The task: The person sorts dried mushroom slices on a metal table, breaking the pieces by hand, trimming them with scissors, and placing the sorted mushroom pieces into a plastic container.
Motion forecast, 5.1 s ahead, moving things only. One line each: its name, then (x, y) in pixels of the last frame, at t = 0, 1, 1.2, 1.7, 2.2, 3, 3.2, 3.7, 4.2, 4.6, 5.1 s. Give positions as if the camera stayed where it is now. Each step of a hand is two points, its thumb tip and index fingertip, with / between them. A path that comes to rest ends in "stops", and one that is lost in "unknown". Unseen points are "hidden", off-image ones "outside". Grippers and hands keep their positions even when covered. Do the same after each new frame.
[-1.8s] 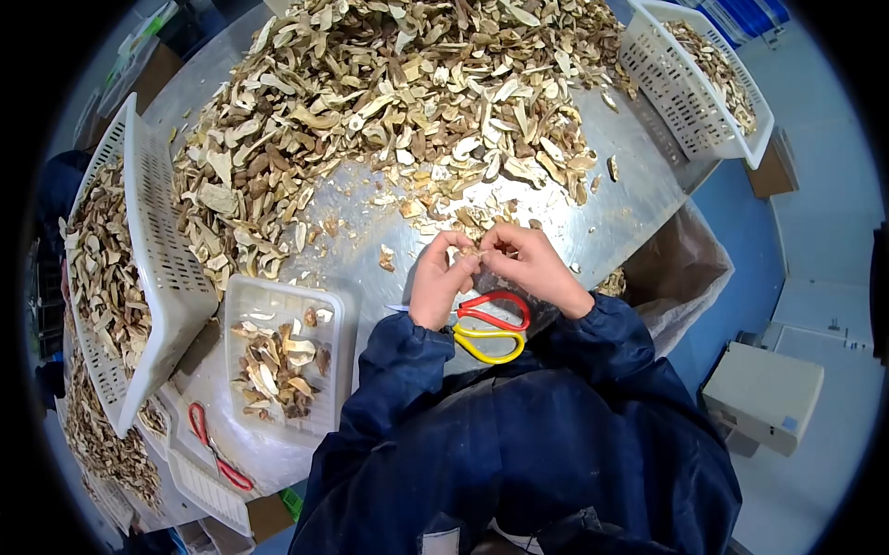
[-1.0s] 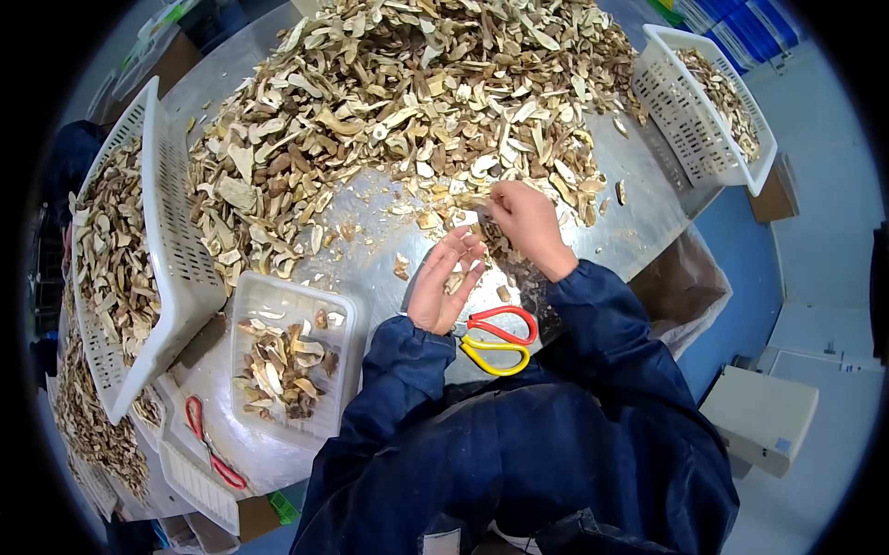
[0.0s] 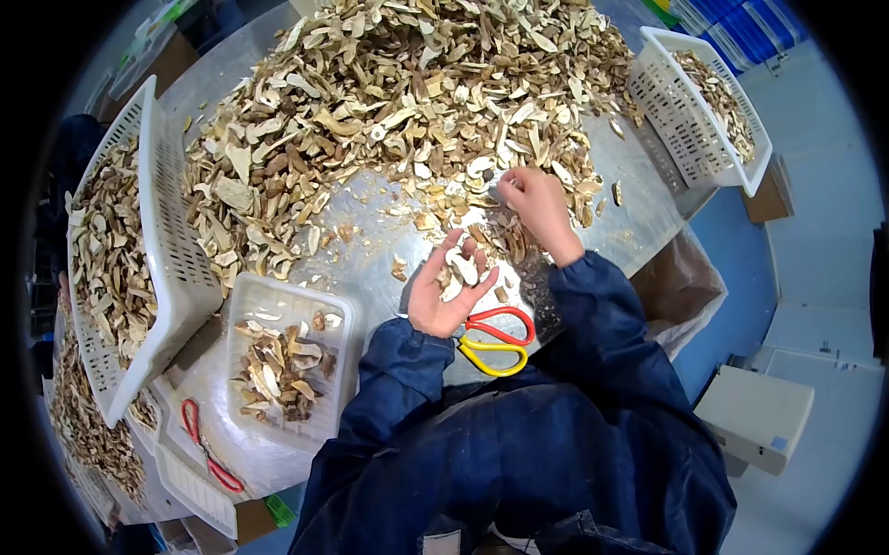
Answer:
handful of dried mushroom pieces: (458, 272) (456, 287) (465, 288) (472, 294) (477, 296) (478, 281) (475, 279) (479, 284) (456, 288) (452, 286) (449, 285)
curved white mushroom slice: hidden (472, 223) (469, 261) (478, 266) (492, 273) (470, 263) (466, 263) (468, 267) hidden hidden hidden
left hand: (440, 251)/(457, 231) (450, 255)/(458, 247) (468, 261)/(466, 249) (478, 264)/(481, 257) (478, 268)/(486, 258) (477, 265)/(484, 253) (473, 262)/(475, 252) (481, 264)/(484, 256) (444, 252)/(454, 260) (439, 252)/(449, 260) (434, 251)/(442, 261)
right hand: (502, 189)/(506, 183) (482, 237)/(492, 241) (482, 275)/(489, 275) (488, 267)/(491, 268) (503, 273)/(504, 274) (501, 270)/(508, 274) (492, 277)/(500, 283) (506, 271)/(506, 270) (543, 201)/(544, 186) (556, 184)/(553, 184) (563, 187)/(558, 188)

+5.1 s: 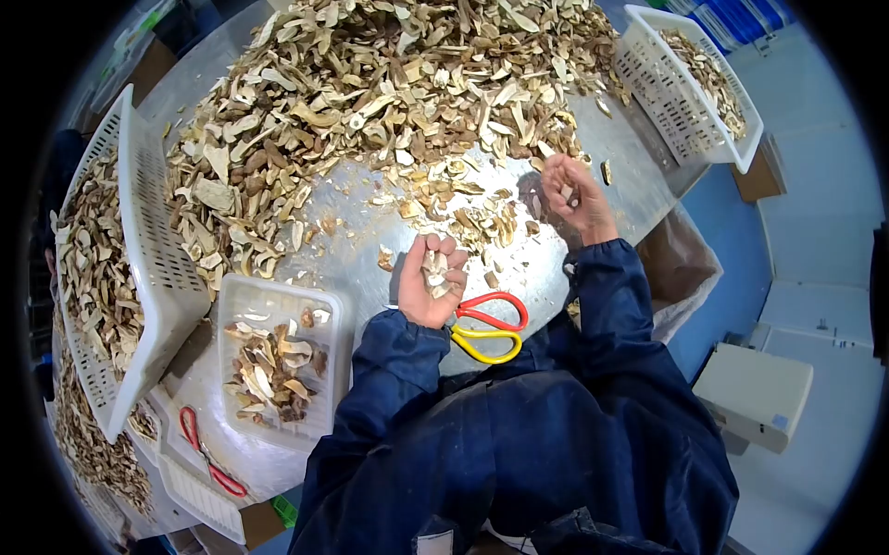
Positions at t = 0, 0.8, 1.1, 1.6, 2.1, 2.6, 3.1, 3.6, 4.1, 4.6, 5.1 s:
handful of dried mushroom pieces: (436, 273) (432, 271) (447, 269) (444, 266) (446, 268) (450, 270) stops
left hand: (419, 239)/(428, 249) (415, 240)/(427, 237) (421, 239)/(440, 216) (421, 240)/(435, 225) (425, 239)/(439, 230) (428, 240)/(445, 222) (425, 238)/(438, 221) (431, 238)/(446, 228) (434, 239)/(450, 227) (436, 240)/(451, 231) (435, 239)/(444, 220)
right hand: (550, 167)/(545, 168) (548, 210)/(547, 218) (488, 182)/(484, 180) (476, 181)/(480, 181) (454, 170)/(450, 149) (449, 164)/(447, 158) (455, 178)/(464, 173) (443, 161)/(446, 154) (480, 132)/(470, 130) (411, 186)/(405, 176) (450, 231)/(464, 242)

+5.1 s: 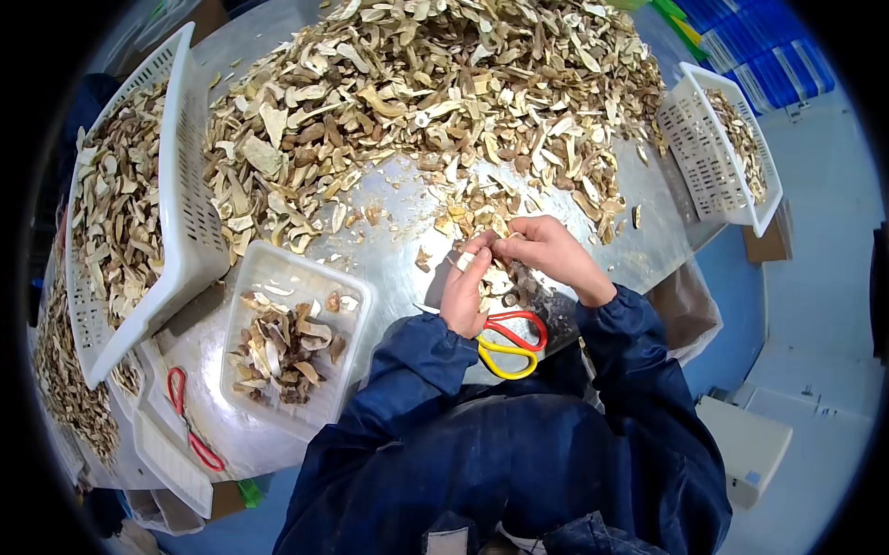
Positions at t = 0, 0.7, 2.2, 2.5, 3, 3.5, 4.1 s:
handful of dried mushroom pieces: (493, 284) (495, 287) (503, 296) (503, 295) (505, 300) (497, 302) (503, 288)
left hand: (482, 249)/(491, 233) (482, 252)/(496, 239) (500, 263)/(519, 259) (501, 262)/(518, 260) (498, 261)/(511, 255) (488, 260)/(511, 249) (488, 254)/(510, 247)
right hand: (501, 245)/(510, 258) (544, 235)/(562, 235) (488, 211)/(493, 209) (509, 174)/(503, 174) (504, 185)/(502, 171) (521, 261)/(516, 259) (603, 197)/(601, 202)

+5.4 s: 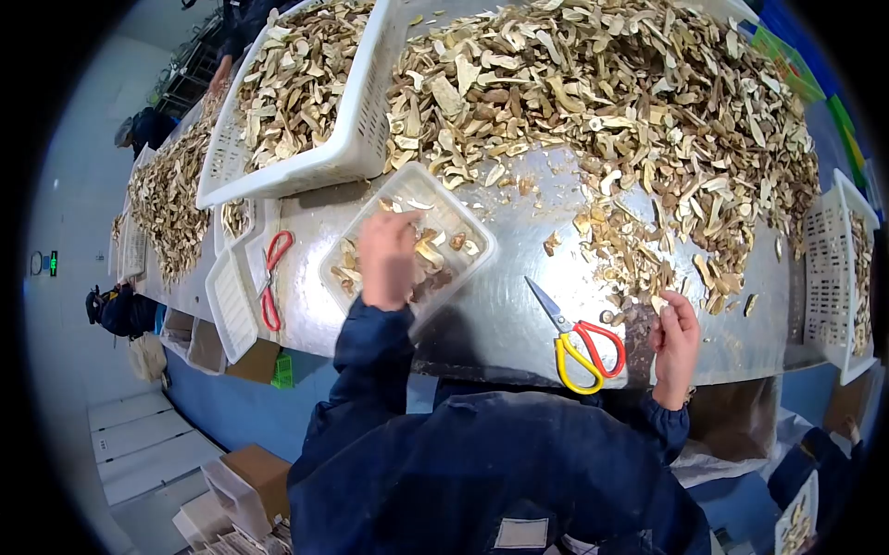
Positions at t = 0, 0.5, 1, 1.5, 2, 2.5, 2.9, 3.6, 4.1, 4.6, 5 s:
oblong cream mushroom slice: hidden hidden hidden hidden hidden hidden hidden (525, 277) (679, 375) (664, 360) (668, 354)
left hand: (409, 228)/(415, 215) (416, 240)/(419, 229) (563, 313)/(574, 287) (413, 299)/(399, 300) (395, 295)/(386, 296) (399, 299)/(398, 298) (403, 299)/(400, 288) (506, 290)/(510, 289) (678, 357)/(681, 361) (666, 363)/(669, 355) (663, 357)/(666, 349)
right hand: (667, 306)/(664, 294) (677, 299)/(671, 294) (627, 314)/(626, 286) (642, 307)/(638, 287) (659, 317)/(655, 297) (662, 322)/(657, 302) (663, 324)/(659, 305) (655, 350)/(644, 338) (694, 381)/(705, 357) (668, 370)/(666, 364) (668, 360)/(664, 357)

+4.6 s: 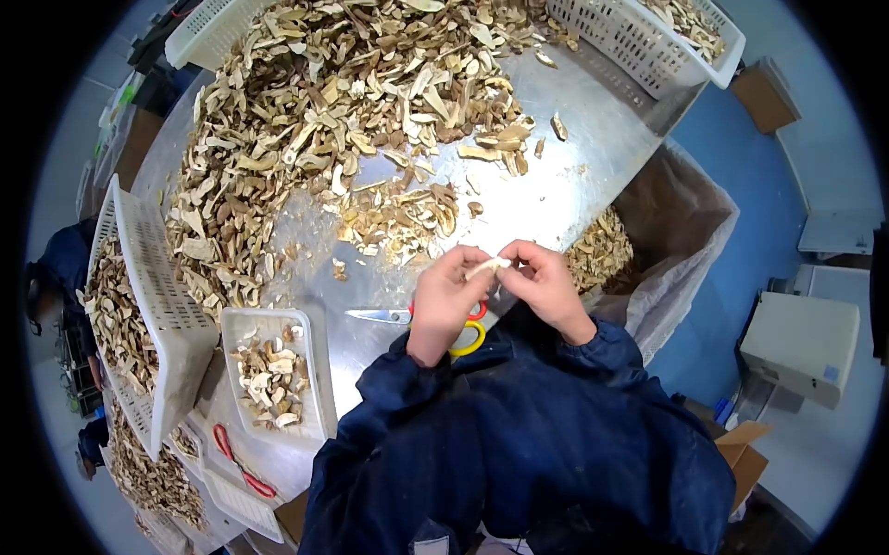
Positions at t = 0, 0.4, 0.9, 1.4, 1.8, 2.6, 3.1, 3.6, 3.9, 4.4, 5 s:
handful of dried mushroom slices: hidden hidden (433, 259) (434, 261) (424, 242) (417, 256) (404, 251) (412, 250) (409, 257) (413, 253) (429, 263)
long yellow-brown mushroom slice: (479, 153) (479, 153) (479, 153) (473, 152) (456, 230) (422, 248) (405, 248) hidden hidden hidden hidden
rounded tan mushroom slice: hidden hidden hidden (492, 127) (492, 127) (492, 127) (489, 138) (411, 243) (406, 246) hidden hidden
broad white mushroom piece: hidden hidden hidden hidden hidden hidden hidden hidden hidden (520, 127) (440, 228)
left hand: (488, 269)/(487, 258) (484, 265)/(484, 254) (436, 235)/(449, 244) (433, 233)/(461, 228) (431, 238)/(439, 213) (387, 234)/(405, 228) (382, 231)/(396, 206) (390, 228)/(405, 209) (386, 231)/(403, 207) (398, 230)/(407, 208) (433, 238)/(432, 221)
right hand: (500, 270)/(496, 266) (495, 261)/(492, 261) (510, 142)/(511, 141) (484, 157)/(491, 151) (461, 222)/(453, 227) (455, 246)/(454, 235) (491, 140)/(498, 141) (515, 142)/(527, 142) (505, 152)/(516, 151) (517, 133)/(523, 121) (445, 235)/(446, 223)

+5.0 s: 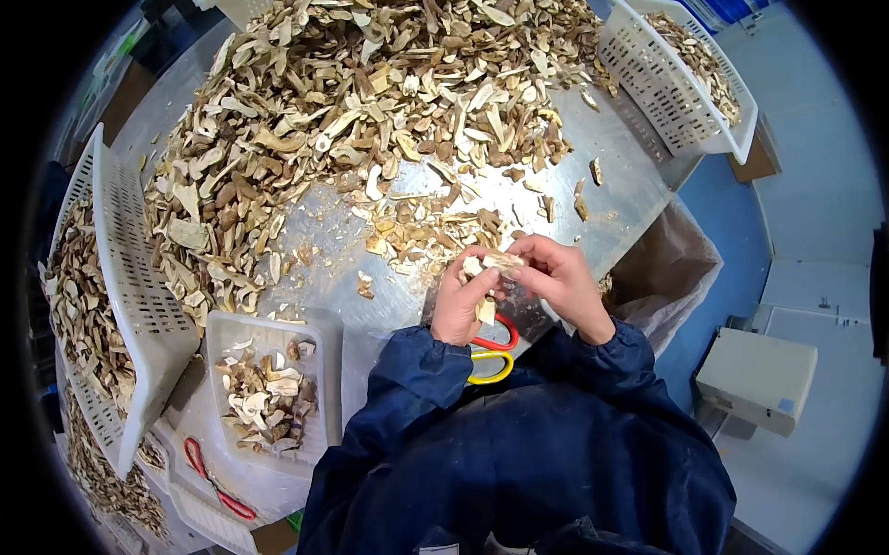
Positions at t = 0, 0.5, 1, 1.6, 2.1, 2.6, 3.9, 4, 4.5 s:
handful of dried mushroom slices: (483, 294) (494, 296) (487, 283) (467, 287) (467, 290) (464, 290) (454, 288) (441, 285) (446, 284)
broad white mushroom piece: (503, 261) (521, 264) (529, 271) hidden hidden hidden hidden hidden hidden
small tan mushroom piece: (581, 208) (581, 208) (581, 208) (582, 211) hidden hidden (582, 192) (607, 218) hidden
left hand: (493, 270)/(489, 250) (508, 280)/(508, 254) (507, 275)/(508, 262) (459, 261)/(466, 235) (455, 263)/(462, 237) (453, 262)/(464, 237) (435, 259)/(445, 236) (419, 260)/(426, 237) (426, 258)/(439, 231)
right hand: (513, 271)/(512, 258) (534, 267)/(529, 252) (531, 276)/(528, 269) (579, 212)/(584, 210) (573, 183)/(584, 188) (637, 170)/(627, 172) (586, 176)/(576, 178) (607, 196)/(594, 196) (496, 306)/(496, 300)

